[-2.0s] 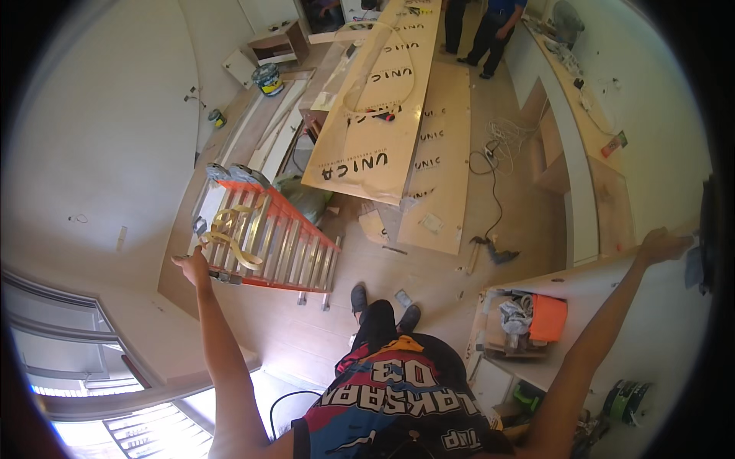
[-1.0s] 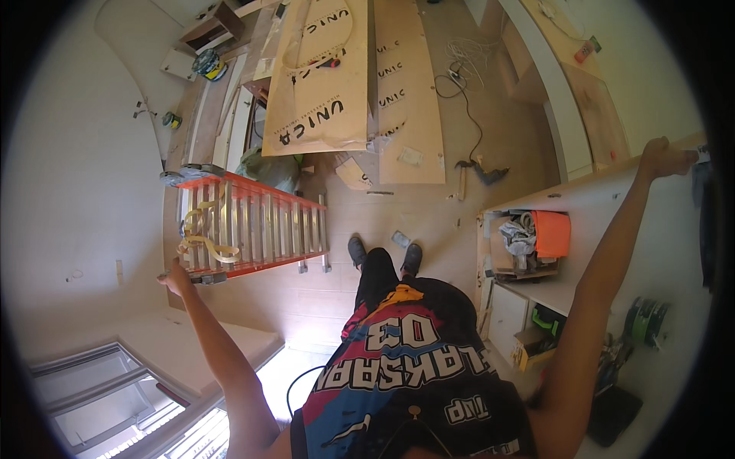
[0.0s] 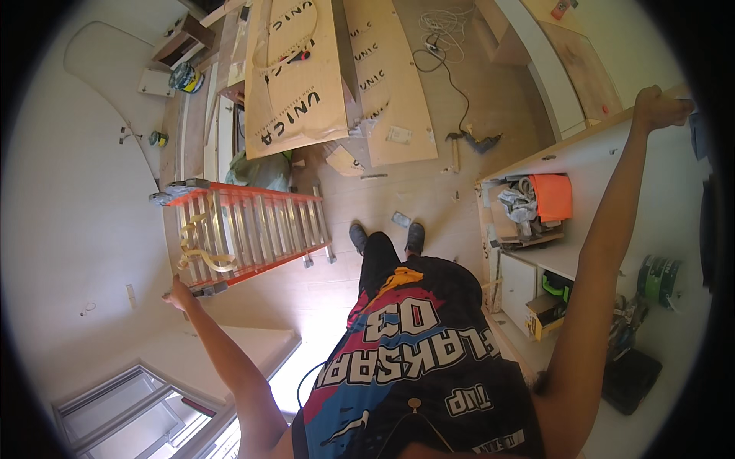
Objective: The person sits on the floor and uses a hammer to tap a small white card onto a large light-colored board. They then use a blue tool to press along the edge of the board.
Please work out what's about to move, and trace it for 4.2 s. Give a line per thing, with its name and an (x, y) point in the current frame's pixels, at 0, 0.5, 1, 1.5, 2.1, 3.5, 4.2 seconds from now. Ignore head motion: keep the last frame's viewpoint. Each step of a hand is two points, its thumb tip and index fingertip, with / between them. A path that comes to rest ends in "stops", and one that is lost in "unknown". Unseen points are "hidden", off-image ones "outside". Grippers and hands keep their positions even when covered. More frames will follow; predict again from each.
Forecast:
white printed sandpaper sheet: (399, 135) (399, 135) (399, 135) (399, 135) (399, 135) (404, 117) (432, 106)
clear protective film with black lettering: (366, 123) (366, 123) (366, 123) (366, 123) (366, 123) (382, 112) (382, 102)
left hand: (177, 273)/(163, 296) (177, 273)/(164, 297) (180, 275)/(166, 294) (176, 284)/(160, 303) (283, 305)/(289, 309) (384, 123)/(373, 124) (378, 113)/(374, 105)

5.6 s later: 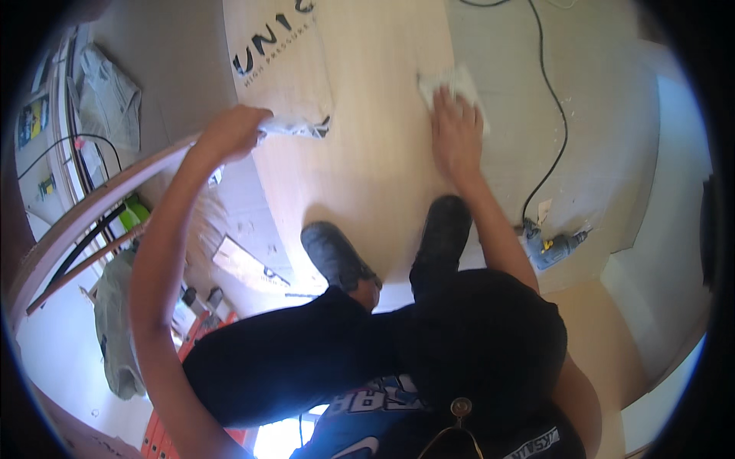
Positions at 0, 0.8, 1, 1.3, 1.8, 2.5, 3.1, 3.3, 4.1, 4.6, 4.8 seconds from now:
white printed sandpaper sheet: (452, 92) (454, 136) (448, 127) (444, 133) (432, 140) (430, 143) (406, 120) (400, 107) (353, 107) (348, 100) (353, 100)
claw hammer with wooden handle: (493, 241) (493, 241) (493, 241) (493, 241) (493, 241) (493, 241) (493, 241) (493, 241) (500, 199) (451, 99) (452, 106)
clear protective film with black lettering: (281, 126) (251, 166) stops
left hand: (260, 138)/(264, 117) (401, 129)/(405, 110) (430, 111)/(431, 92) (427, 108)/(426, 99) (418, 126)/(422, 116) (430, 137)/(434, 110) (392, 103)/(388, 86) (425, 137)/(432, 101) (418, 129)/(421, 98) (416, 122)/(417, 89) (428, 101)/(426, 75)
right hand: (434, 114)/(438, 92) (444, 102)/(468, 98) (439, 95)/(462, 90) (441, 97)/(461, 99) (435, 107)/(452, 110) (440, 104)/(454, 108) (487, 177)/(512, 162) (523, 241)/(531, 241) (487, 190)/(502, 173) (444, 105)/(451, 79) (445, 111)/(452, 84)

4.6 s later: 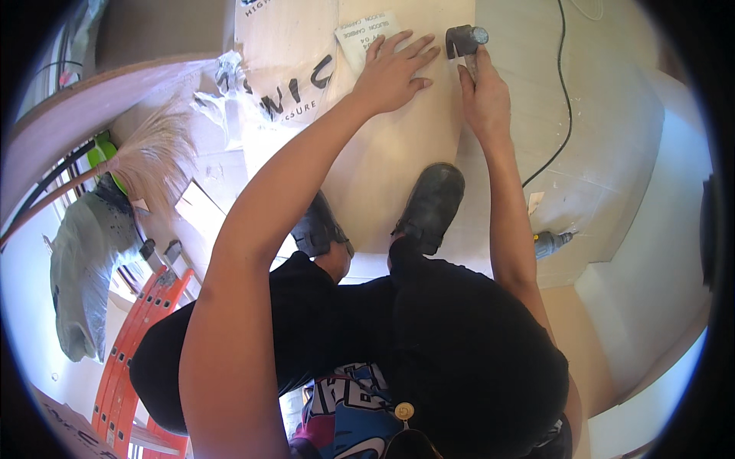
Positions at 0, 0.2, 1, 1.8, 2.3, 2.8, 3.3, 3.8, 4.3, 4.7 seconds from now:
white printed sandpaper sheet: (365, 40) (374, 39) (377, 48) (381, 46) (377, 46) (377, 29) (442, 52) outside outside outside
claw hammer with wooden handle: (472, 67) (471, 74) (465, 79) (469, 84) (482, 129) (500, 144) (517, 132) (513, 119) (515, 133) (507, 156)
left hand: (428, 83)/(437, 50) (446, 64)/(450, 38) (441, 46)/(448, 39) (450, 58)/(450, 46) (420, 100)/(421, 58) (416, 81)/(411, 37) (442, 110)/(463, 72) outside (450, 16)/outside (450, 9)/outside
right hand: (464, 70)/(476, 47) (463, 77)/(476, 53) (452, 80)/(468, 55) (456, 86)/(473, 62) (471, 128)/(491, 107) (492, 146)/(516, 129) (507, 133)/(528, 116) (505, 123)/(528, 118) (508, 134)/(521, 126) (499, 156)/(511, 148)

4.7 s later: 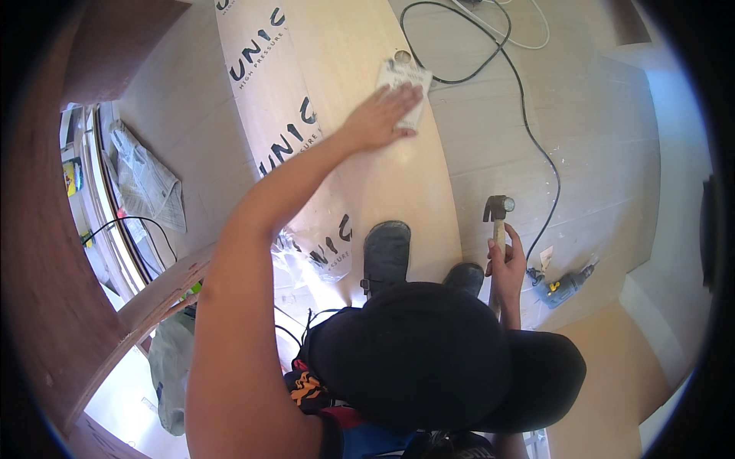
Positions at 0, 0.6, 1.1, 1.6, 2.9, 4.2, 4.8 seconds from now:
white printed sandpaper sheet: (403, 90) (289, 41) (309, 86) (286, 110) (274, 5) stops
claw hammer with wooden handle: (498, 236) (522, 205) (446, 121) (399, 73) (476, 120) (474, 97) (474, 97)
clear protective film with black lettering: (308, 252) (308, 252) (308, 252) (308, 252) (315, 260) (164, 151) (208, 158)
left hand: (412, 122)/(410, 83) (307, 37)/(300, 24) (355, 112)/(339, 82) (349, 155)/(325, 116) (291, 263)/(304, 267) (99, 154)/(117, 142) (236, 141)/(217, 127)
right hand: (491, 241)/(503, 224) (525, 221)/(530, 208) (460, 140)/(468, 132) (422, 98)/(427, 72) (479, 109)/(480, 112) (239, 68)/(212, 66) (204, 129)/(164, 124)

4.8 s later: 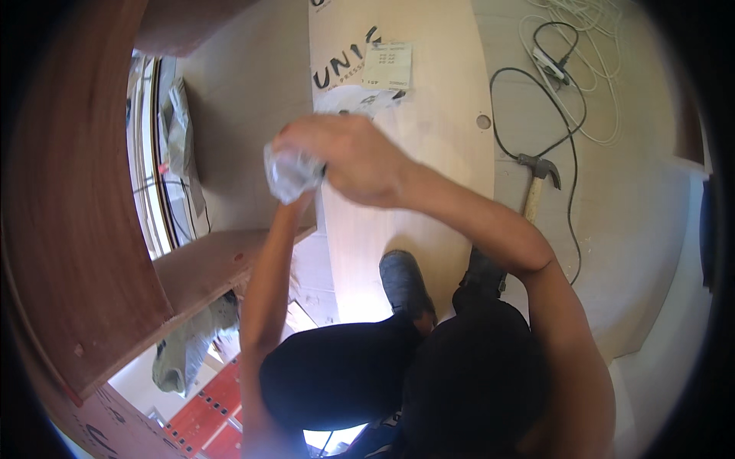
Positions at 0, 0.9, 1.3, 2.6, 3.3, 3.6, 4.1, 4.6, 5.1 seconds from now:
white printed sandpaper sheet: (388, 65) (388, 65) (388, 65) (388, 65) (388, 65) (388, 65) (388, 65) (388, 65) (384, 45)
clear protective film with black lettering: (294, 170) (334, 158) (322, 193) (355, 202) (408, 114) (362, 81) (333, 48) (343, 42) outside
left hand: (317, 153)/(303, 134) (323, 167)/(334, 159) (292, 190)/(301, 171) (340, 193)/(350, 173) (406, 76)/(409, 95) (350, 68)/(353, 77) (322, 41)/(332, 39) (340, 37)/(349, 38) outside
right hand: (313, 162)/(277, 148) (340, 137)/(311, 76) (309, 141)/(318, 134) (353, 202)/(343, 174) (550, 115)/(536, 73) (535, 206)/(531, 180) (495, 241)/(487, 216) (458, 190)/(438, 165) (384, 40)/(393, 36)

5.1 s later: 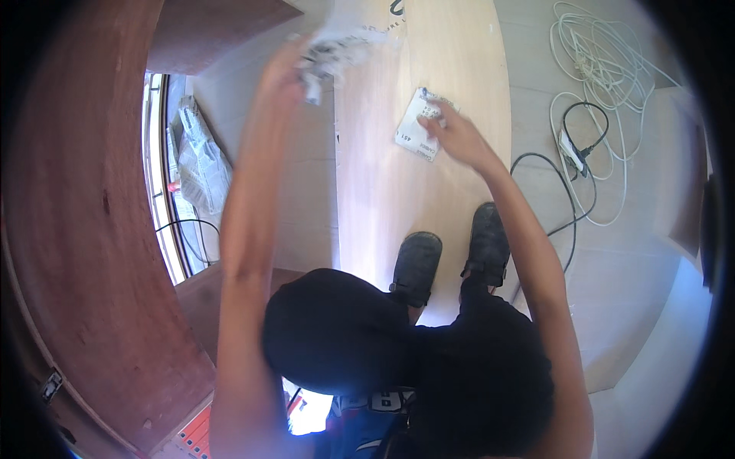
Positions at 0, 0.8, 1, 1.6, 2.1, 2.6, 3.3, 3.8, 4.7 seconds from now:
clear protective film with black lettering: (333, 55) (294, 190) (296, 210) (288, 224) (295, 184) (325, 206) (290, 229) (277, 239) (277, 239)
small scrap of printed film: (396, 14) (402, 17) (404, 17) (403, 17) (400, 17) (324, 191) hidden hidden hidden
left hand: (304, 36)/(312, 32) (281, 207)/(269, 207) (289, 220)/(276, 227) (298, 245)/(277, 246) (304, 185)/(295, 200) (332, 203)/(329, 201) (295, 224)/(267, 225) (316, 165)/(309, 154) (344, 131)/(346, 129)
right hand: (422, 120)/(430, 107) (408, 51)/(409, 38) (409, 44)/(411, 39) outside (417, 15)/outside (335, 197)/(332, 191) (348, 119)/(346, 118) (351, 112)/(349, 109) (364, 93)/(364, 82)

